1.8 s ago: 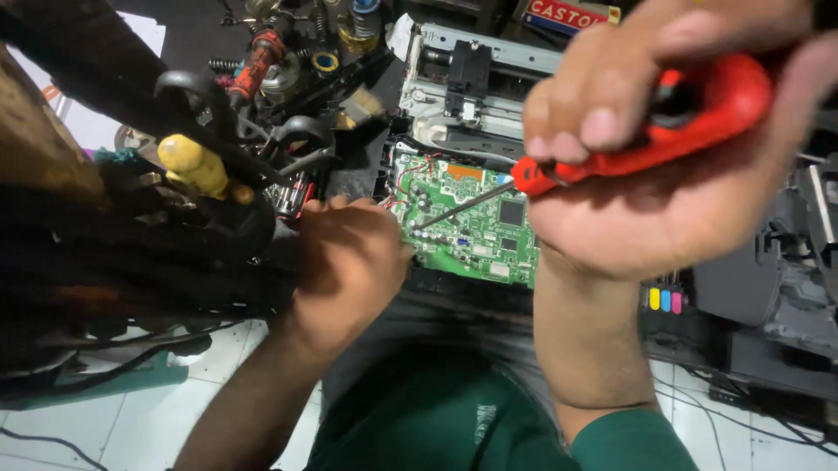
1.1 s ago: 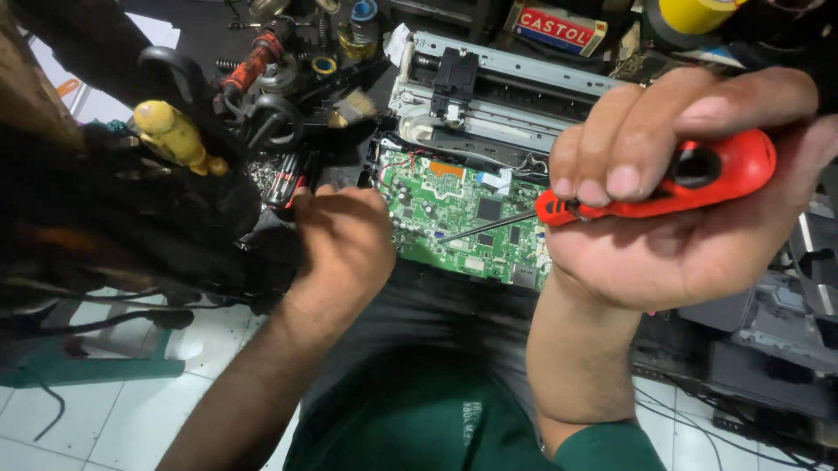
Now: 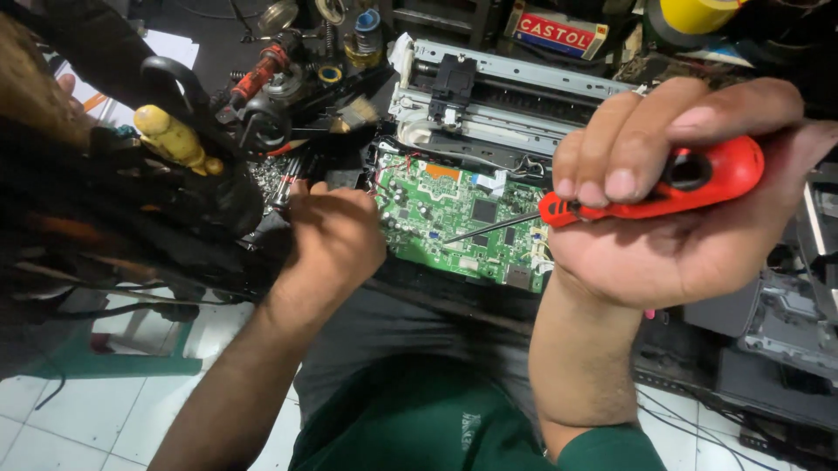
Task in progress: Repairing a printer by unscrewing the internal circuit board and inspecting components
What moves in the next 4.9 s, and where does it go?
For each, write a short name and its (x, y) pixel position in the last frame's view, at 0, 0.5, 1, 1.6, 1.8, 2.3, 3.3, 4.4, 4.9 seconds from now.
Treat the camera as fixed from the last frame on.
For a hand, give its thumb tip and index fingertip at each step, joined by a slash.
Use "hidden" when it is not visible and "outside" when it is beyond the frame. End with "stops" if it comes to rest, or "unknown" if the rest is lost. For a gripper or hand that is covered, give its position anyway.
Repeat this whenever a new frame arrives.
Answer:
red-handled screwdriver: (615, 205) (586, 209) (554, 214) (455, 177) (375, 155) (326, 134) (381, 144) (429, 105) (429, 120)
left hand: (311, 180)/(320, 192) (304, 179)/(310, 193) (340, 207)/(321, 196) (355, 229)/(381, 226) (371, 233)/(385, 229) (371, 227)/(384, 229) (380, 220)/(388, 203) (369, 216)/(317, 209) (366, 215)/(328, 212)
right hand: (821, 148)/(692, 134) (788, 159)/(683, 141) (744, 150)/(634, 141) (558, 121)/(532, 108) (422, 67)/(429, 73) (340, 40)/(366, 37) (306, 84)/(301, 49) (381, 226)/(336, 210) (384, 226)/(345, 213)

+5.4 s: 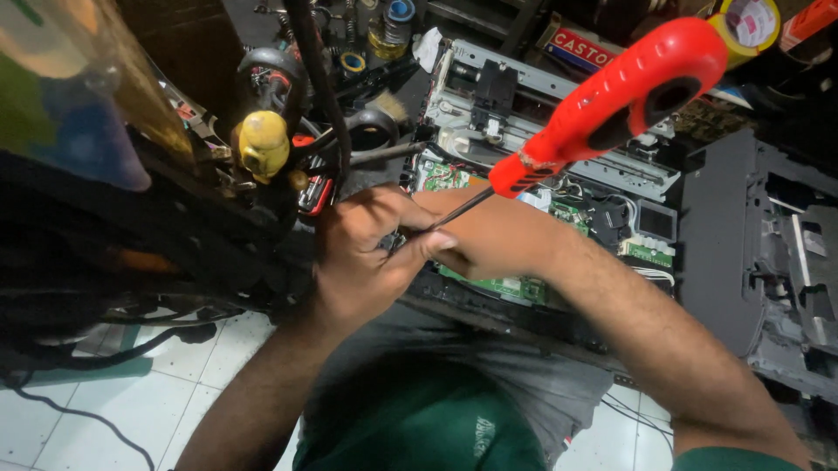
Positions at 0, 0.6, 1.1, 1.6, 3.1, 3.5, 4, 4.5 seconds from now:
red-handled screwdriver: (542, 154) (556, 157) (549, 148) (628, 158) (563, 228) (556, 226) stops
left hand: (450, 233)/(428, 224) (456, 230)/(436, 223) (455, 234)/(446, 220) (506, 208)/(499, 213) (451, 184)/(445, 178) (453, 182)/(446, 175) (453, 182)/(447, 178) (438, 189)/(436, 188)
right hand: (437, 242)/(393, 224) (430, 252)/(401, 234) (485, 232)/(482, 226) (603, 217)/(603, 218) (510, 253)/(481, 223) (504, 253)/(484, 226) (498, 252)/(485, 231) (496, 256)/(480, 218)

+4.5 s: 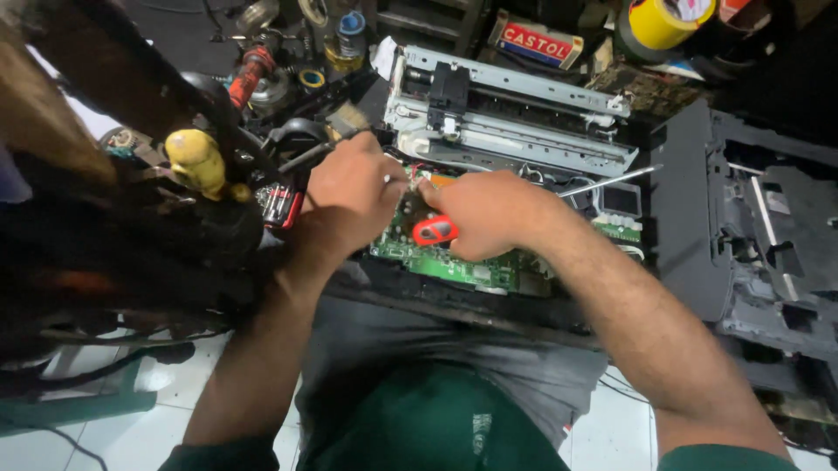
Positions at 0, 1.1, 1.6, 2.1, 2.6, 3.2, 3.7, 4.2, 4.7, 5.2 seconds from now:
red-handled screwdriver: (511, 211) (510, 216) (506, 218) (508, 218) (509, 216) (506, 215) (622, 259) (592, 205) (553, 136) (501, 44)
left hand: (400, 189)/(399, 188) (391, 217)/(378, 209) (388, 198)/(384, 208) (387, 230)/(376, 220) (383, 222)/(377, 225) (378, 212)/(372, 220) (376, 211)/(376, 194) (381, 203)/(417, 191) (395, 194)/(401, 180) (379, 170)/(379, 166)
right hand: (457, 246)/(442, 211) (458, 245)/(436, 221) (462, 246)/(446, 230) (461, 245)/(438, 221) (458, 245)/(437, 220) (455, 247)/(441, 226) (605, 288)/(560, 180) unknown

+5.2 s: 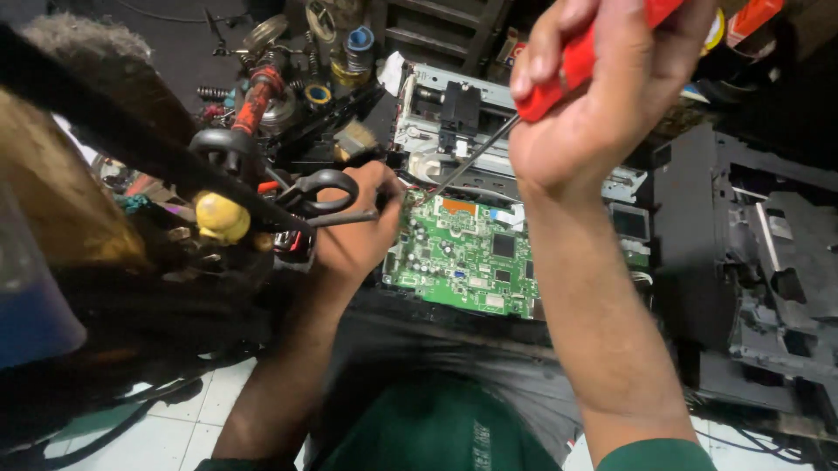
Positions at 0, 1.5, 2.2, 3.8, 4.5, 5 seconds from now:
red-handled screwdriver: (547, 94) (463, 98) (428, 105) hidden (508, 109) (732, 209)
left hand: (395, 195)/(395, 192) (388, 216)/(400, 202) (391, 192)/(413, 173) (419, 176)/(418, 175) (394, 205)/(403, 211) (389, 202)/(392, 209)
right hand: outside (522, 34)/(458, 92) (462, 26)/(453, 20) unknown

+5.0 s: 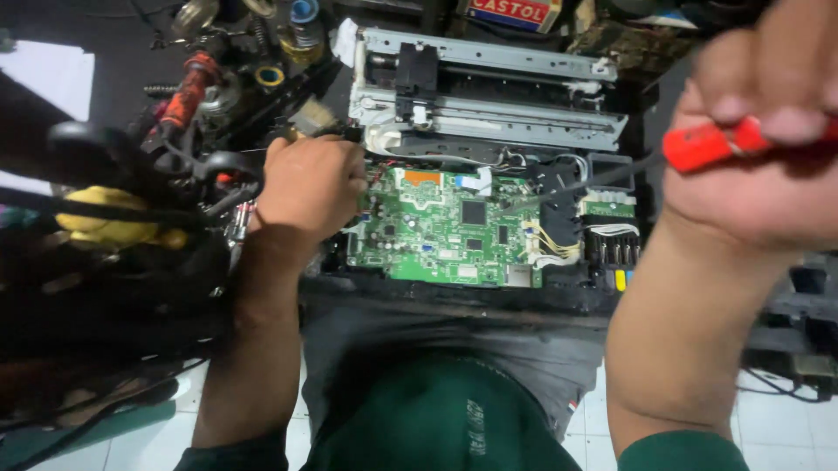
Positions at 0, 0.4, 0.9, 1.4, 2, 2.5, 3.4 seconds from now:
red-handled screwdriver: (707, 145) (763, 231) outside (624, 330) (564, 313) (564, 324) (582, 342)
green circuit board: (448, 228) (448, 228) (448, 228) (448, 228) (448, 228) (448, 228) (459, 264)
left hand: (348, 182)/(353, 189) (470, 187)/(477, 193) (519, 171)/(529, 179) (344, 237)/(332, 226) (371, 271)/(353, 239) (368, 268)/(350, 236) (368, 281)/(351, 258)

